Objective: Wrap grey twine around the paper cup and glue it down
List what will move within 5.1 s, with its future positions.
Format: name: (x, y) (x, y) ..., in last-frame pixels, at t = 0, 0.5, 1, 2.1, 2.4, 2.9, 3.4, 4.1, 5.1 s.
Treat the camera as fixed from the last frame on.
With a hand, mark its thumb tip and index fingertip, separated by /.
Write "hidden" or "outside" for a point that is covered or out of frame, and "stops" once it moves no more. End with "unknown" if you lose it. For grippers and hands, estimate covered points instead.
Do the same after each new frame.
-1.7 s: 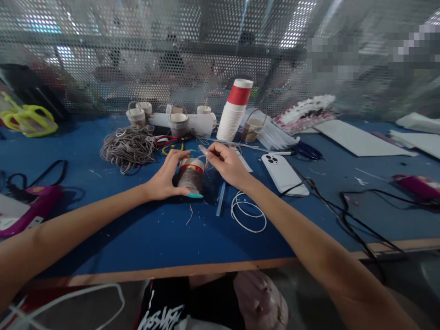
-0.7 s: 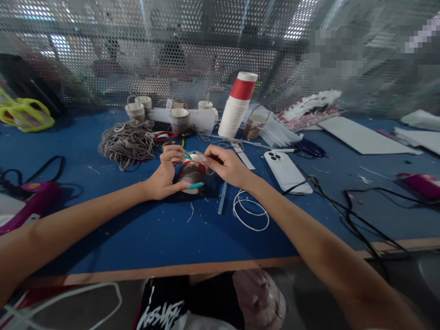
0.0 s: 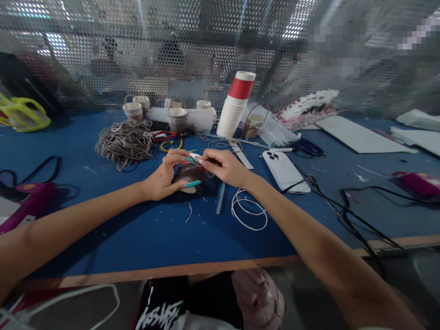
twine-wrapped paper cup: (191, 174) (191, 173) (190, 172) (182, 160) (182, 161) (179, 159) (179, 156) (183, 159) (184, 156)
grey twine strand: (203, 163) (202, 163) (201, 163) (202, 166) (202, 166) (202, 166) (202, 166) (202, 166) (213, 158)
left hand: (186, 185)/(185, 161) (187, 182)/(187, 160) (187, 181)/(188, 159) (170, 160)/(162, 127) (172, 163)/(165, 129) (167, 159)/(162, 129) (164, 156)/(161, 128) (181, 174)/(166, 131) (191, 174)/(174, 138)
right hand: (197, 162)/(208, 168) (197, 162)/(208, 169) (200, 163)/(206, 168) (201, 166)/(197, 142) (200, 167)/(195, 147) (202, 165)/(198, 150) (209, 161)/(206, 155) (207, 164)/(208, 151) (220, 152)/(223, 145)

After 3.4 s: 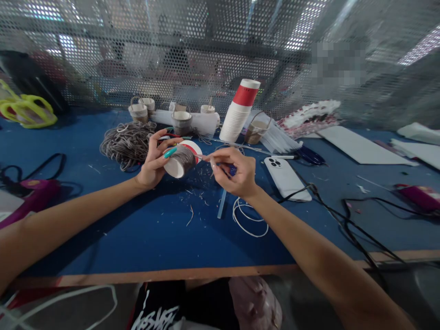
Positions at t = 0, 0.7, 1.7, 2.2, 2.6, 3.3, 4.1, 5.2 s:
twine-wrapped paper cup: (182, 159) (187, 162) (187, 159) (190, 164) (190, 164) (189, 162) (184, 157) (186, 158)
blue hot glue gun: (231, 171) (231, 171) (231, 171) (231, 171) (231, 171) (231, 171) (236, 179) (230, 160)
grey twine strand: (207, 171) (207, 171) (216, 162) (201, 167) (200, 168) (218, 164) (210, 174) (210, 174)
left hand: (168, 159)/(166, 131) (184, 177)/(171, 134) (193, 177)/(179, 141) (196, 181)/(187, 150) (196, 181)/(187, 150) (194, 177)/(183, 145) (192, 171)/(177, 140) (193, 174)/(180, 142)
right hand: (212, 166)/(210, 160) (210, 169)/(212, 156) (223, 157)/(227, 150) (202, 170)/(197, 160) (201, 168)/(199, 163) (246, 145)/(247, 150) (242, 183)/(243, 174) (214, 169)/(219, 165)

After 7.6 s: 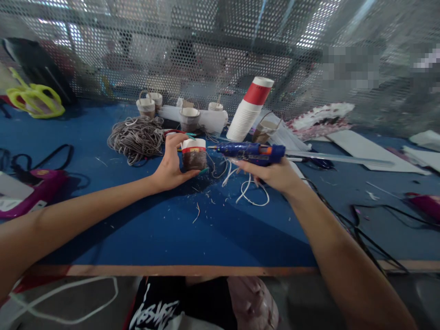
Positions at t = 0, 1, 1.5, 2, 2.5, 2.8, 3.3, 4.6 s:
twine-wrapped paper cup: (194, 156) (202, 164) (202, 165) (203, 166) (203, 166) (203, 167) (203, 167) (202, 160)
blue hot glue gun: (253, 153) (241, 184) stops
left hand: (200, 172)/(189, 139) (198, 178)/(190, 139) (198, 179)/(190, 139) (199, 180)/(193, 143) (199, 180)/(192, 142) (199, 181)/(193, 143) (200, 184)/(196, 147) (199, 184)/(190, 135)
right hand: (231, 163)/(241, 165) (227, 172)/(221, 175) (227, 174)/(214, 174) (226, 179)/(225, 183) (223, 179)/(223, 183) (221, 181)/(221, 183) (222, 180)/(220, 183) (213, 187)/(221, 146)

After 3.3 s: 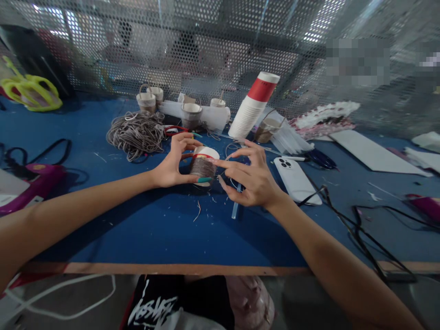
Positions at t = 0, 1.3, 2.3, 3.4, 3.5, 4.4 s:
twine-wrapped paper cup: (204, 165) (204, 158) (205, 159) (191, 141) (192, 143) (192, 146)
blue hot glue gun: (243, 185) (243, 185) (243, 185) (243, 185) (243, 185) (251, 165)
left hand: (201, 182)/(198, 144) (200, 182)/(192, 131) (196, 180)/(198, 144) (194, 160)/(179, 128) (195, 160)/(180, 128) (193, 163)/(186, 128)
right hand: (224, 178)/(222, 181) (215, 186)/(224, 143) (211, 180)/(224, 172) (216, 182)/(214, 166) (223, 180)/(224, 166) (248, 171)/(250, 168)

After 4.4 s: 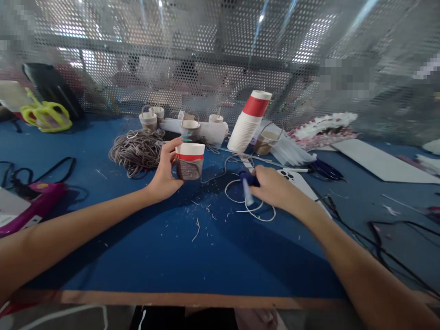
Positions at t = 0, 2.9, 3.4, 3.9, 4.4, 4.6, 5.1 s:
twine-wrapped paper cup: (190, 161) (197, 168) (198, 170) (197, 169) (196, 173) (195, 173) (198, 175)
blue hot glue gun: (250, 180) (271, 157) (296, 142) (269, 160) (254, 175) (245, 180) (242, 185)
left hand: (192, 178)/(183, 144) (192, 185)/(193, 153) (193, 186)/(194, 154) (193, 183)/(193, 150) (190, 188)/(195, 154) (193, 185)/(194, 157) (199, 197)/(200, 156)
right hand: (248, 185)/(250, 182) (251, 161)/(278, 149) (272, 146)/(300, 139) (247, 163)/(253, 169) (233, 178)/(236, 193) (225, 185)/(228, 191) (222, 189)/(228, 203)

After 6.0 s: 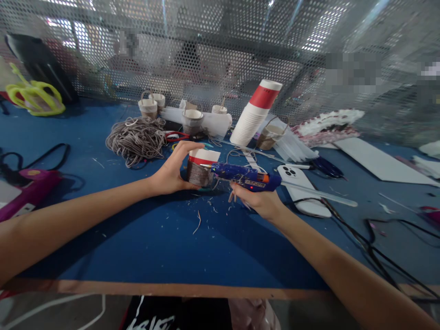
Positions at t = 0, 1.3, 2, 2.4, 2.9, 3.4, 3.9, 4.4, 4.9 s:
twine-wrapped paper cup: (202, 168) (203, 167) (203, 165) (203, 164) (203, 163) (203, 162) (202, 160) stops
blue hot glue gun: (250, 180) (253, 178) (256, 177) (258, 177) (259, 176) (261, 175) stops
left hand: (201, 188)/(204, 148) (202, 186)/(204, 147) (200, 185)/(199, 146) (199, 185)/(198, 146) (200, 186)/(197, 145) (200, 185)/(196, 144) (202, 185)/(195, 145) stops
right hand: (227, 183)/(235, 197) (231, 183)/(242, 196) (235, 183)/(243, 196) (237, 183)/(244, 196) (238, 183)/(246, 194) (238, 184)/(248, 195) (241, 182)/(248, 196) (241, 182)/(249, 194) (244, 182)/(250, 193)

